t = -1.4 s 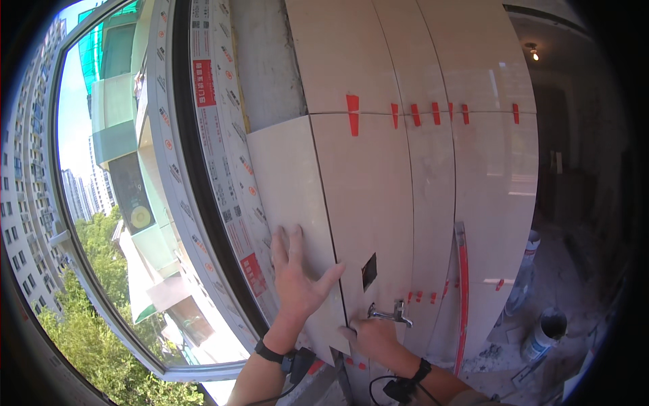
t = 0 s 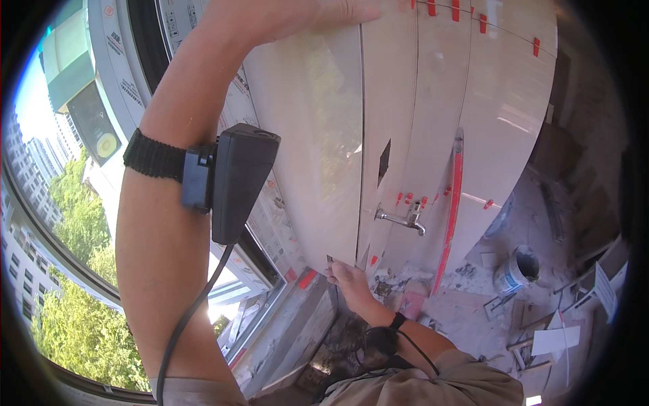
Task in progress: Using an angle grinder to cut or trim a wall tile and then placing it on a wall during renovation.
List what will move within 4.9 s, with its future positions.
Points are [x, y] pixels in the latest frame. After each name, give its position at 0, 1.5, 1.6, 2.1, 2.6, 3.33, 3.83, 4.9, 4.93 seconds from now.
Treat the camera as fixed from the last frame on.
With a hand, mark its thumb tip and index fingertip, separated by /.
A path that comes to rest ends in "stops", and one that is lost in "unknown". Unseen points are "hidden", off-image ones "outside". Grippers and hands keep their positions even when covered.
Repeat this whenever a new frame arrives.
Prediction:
narrow beige wall tile with a corner notch: [319, 152] [310, 144] [316, 145] [317, 137] [321, 130] [313, 126] [300, 132] [296, 144] [295, 142]
left hand: [360, 15]/outside [370, 21]/outside [374, 22]/outside [364, 18]/outside [364, 24]/outside [352, 25]/outside [341, 27]/outside [329, 11]/outside [328, 10]/outside
right hand: [333, 264]/[328, 260] [334, 257]/[325, 259] [333, 257]/[325, 258] [337, 254]/[330, 256] [339, 252]/[332, 256] [332, 250]/[324, 252] [328, 279]/[328, 287] [339, 271]/[341, 269] [339, 272]/[341, 268]

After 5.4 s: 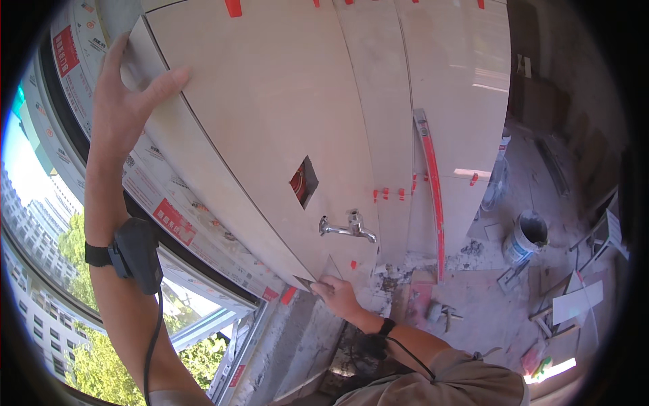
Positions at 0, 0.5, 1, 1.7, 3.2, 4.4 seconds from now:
narrow beige wall tile with a corner notch: [211, 178] [232, 187] [219, 189] [197, 195] [223, 179] [208, 195]
left hand: [184, 76]/[128, 39] [187, 72]/[134, 30] [195, 66]/[137, 27] [149, 98]/[148, 34] [191, 72]/[136, 30] [157, 74]/[123, 42]
right hand: [314, 283]/[315, 284] [307, 290]/[310, 284] [285, 304]/[287, 295] [295, 301]/[297, 299] [298, 298]/[301, 290] [354, 306]/[347, 307]

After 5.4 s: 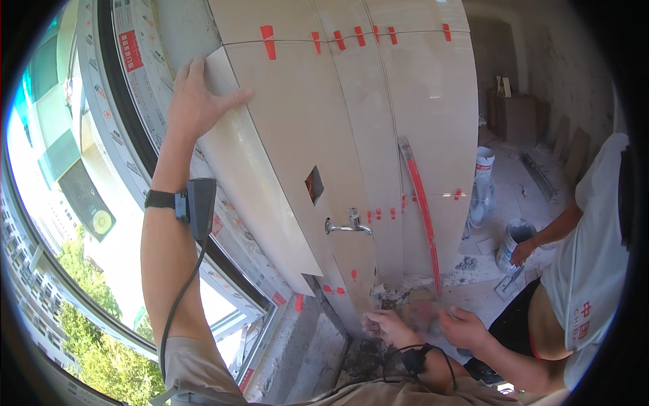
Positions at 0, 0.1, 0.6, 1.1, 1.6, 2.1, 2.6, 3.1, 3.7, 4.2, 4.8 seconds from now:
narrow beige wall tile with a corner notch: [259, 188] [256, 181] [249, 181] [246, 173] [261, 173] [266, 172] [263, 179] [251, 171] [250, 181] [235, 180] [392, 201]
left hand: [244, 90]/[197, 54] [244, 87]/[195, 52] [252, 98]/[203, 62] [249, 96]/[202, 58] [254, 93]/[201, 55] [261, 96]/[208, 57] [251, 99]/[202, 59] [242, 78]/[198, 51] [223, 55]/[200, 49] unknown
right hand: [367, 312]/[364, 314] [370, 315]/[367, 318] [364, 317]/[361, 321] [347, 306]/[345, 311] [324, 281]/[320, 285] [329, 279]/[326, 281] [323, 280]/[319, 280] [321, 283]/[317, 285] [322, 287]/[317, 288] [336, 302]/[330, 303] [423, 321]/[418, 322]

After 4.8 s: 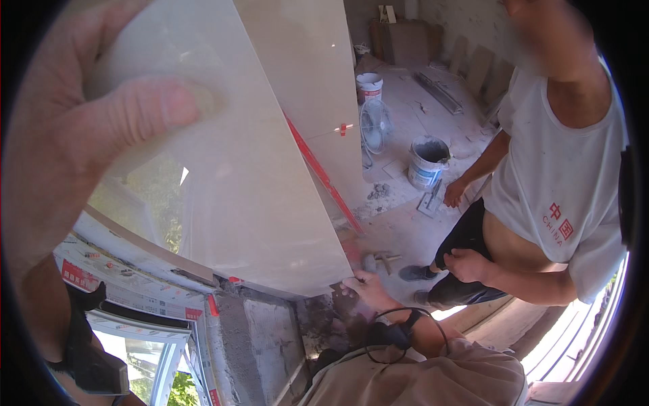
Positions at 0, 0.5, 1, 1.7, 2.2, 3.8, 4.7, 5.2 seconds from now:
narrow beige wall tile with a corner notch: [238, 178] [397, 189] [335, 207] [319, 188] [316, 183] [316, 184] [325, 189] [325, 189]
left hand: [226, 74]/[190, 69] [310, 202]/[304, 194] [300, 214]/[290, 219] [307, 201]/[301, 204] [303, 192]/[301, 195] [304, 197]/[295, 184] [377, 239]/[375, 241] [377, 239]/[374, 242]
right hand: [345, 279]/[340, 280] [415, 274]/[413, 277] [441, 315]/[442, 316] [450, 282]/[448, 287] [451, 283]/[450, 288] [462, 287]/[460, 292] [466, 312]/[464, 315] [479, 288]/[474, 291]

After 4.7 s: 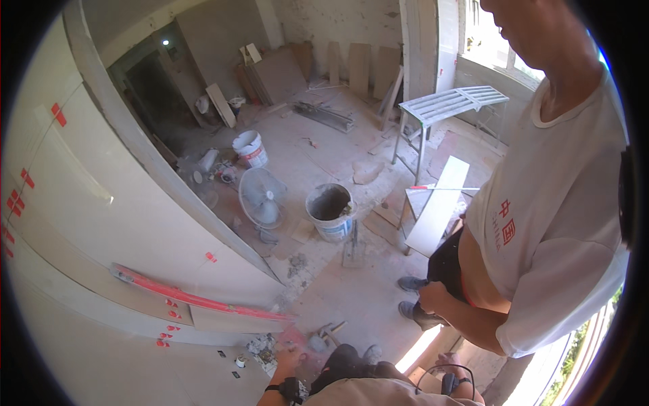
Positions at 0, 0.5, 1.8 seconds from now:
left hand: [301, 344]/[302, 345] [306, 335]/[306, 337] [293, 329]/[292, 332]
right hand: [435, 353]/[435, 353] [439, 329]/[435, 331] [441, 320]/[442, 325]

